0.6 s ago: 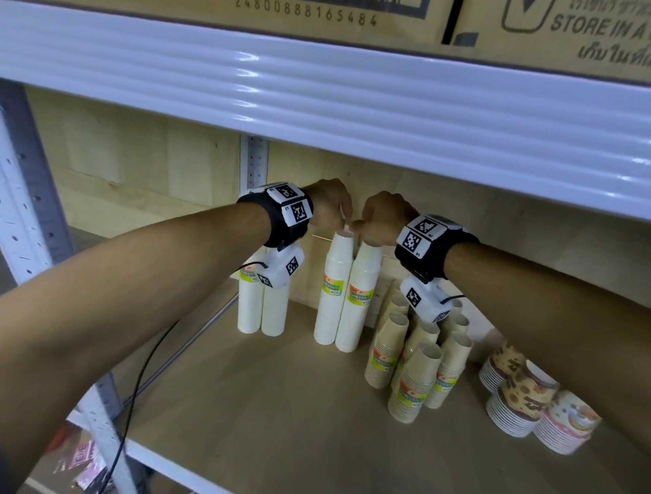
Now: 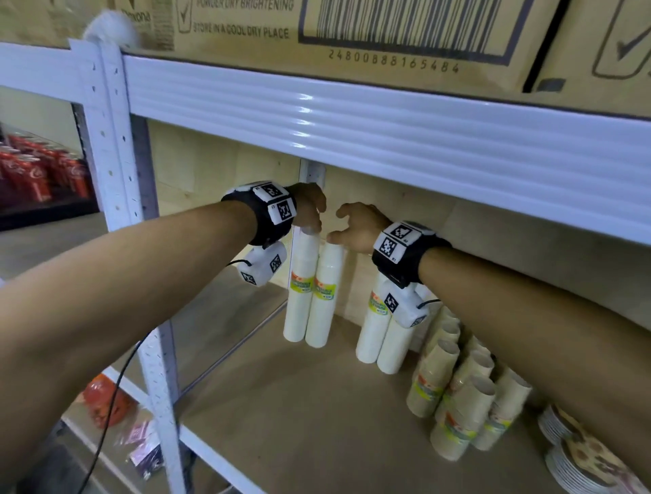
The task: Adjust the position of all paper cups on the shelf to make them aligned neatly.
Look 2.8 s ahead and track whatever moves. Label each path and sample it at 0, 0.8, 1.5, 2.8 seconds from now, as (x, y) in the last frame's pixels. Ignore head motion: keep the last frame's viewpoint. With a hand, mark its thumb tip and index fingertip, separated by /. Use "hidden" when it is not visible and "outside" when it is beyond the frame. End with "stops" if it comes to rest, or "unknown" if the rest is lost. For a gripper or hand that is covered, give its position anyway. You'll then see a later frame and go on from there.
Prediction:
tall white paper cup stack: (300, 285) (299, 294) (360, 337) (382, 338)
tall white paper cup stack: (324, 293) (324, 298) (393, 352) (415, 357)
left hand: (319, 223)/(322, 203) (317, 248)/(322, 237) (382, 277)/(388, 265) (390, 279)/(405, 262)
right hand: (326, 236)/(339, 211) (329, 254)/(333, 239) (390, 285)/(399, 272) (397, 277)/(411, 284)

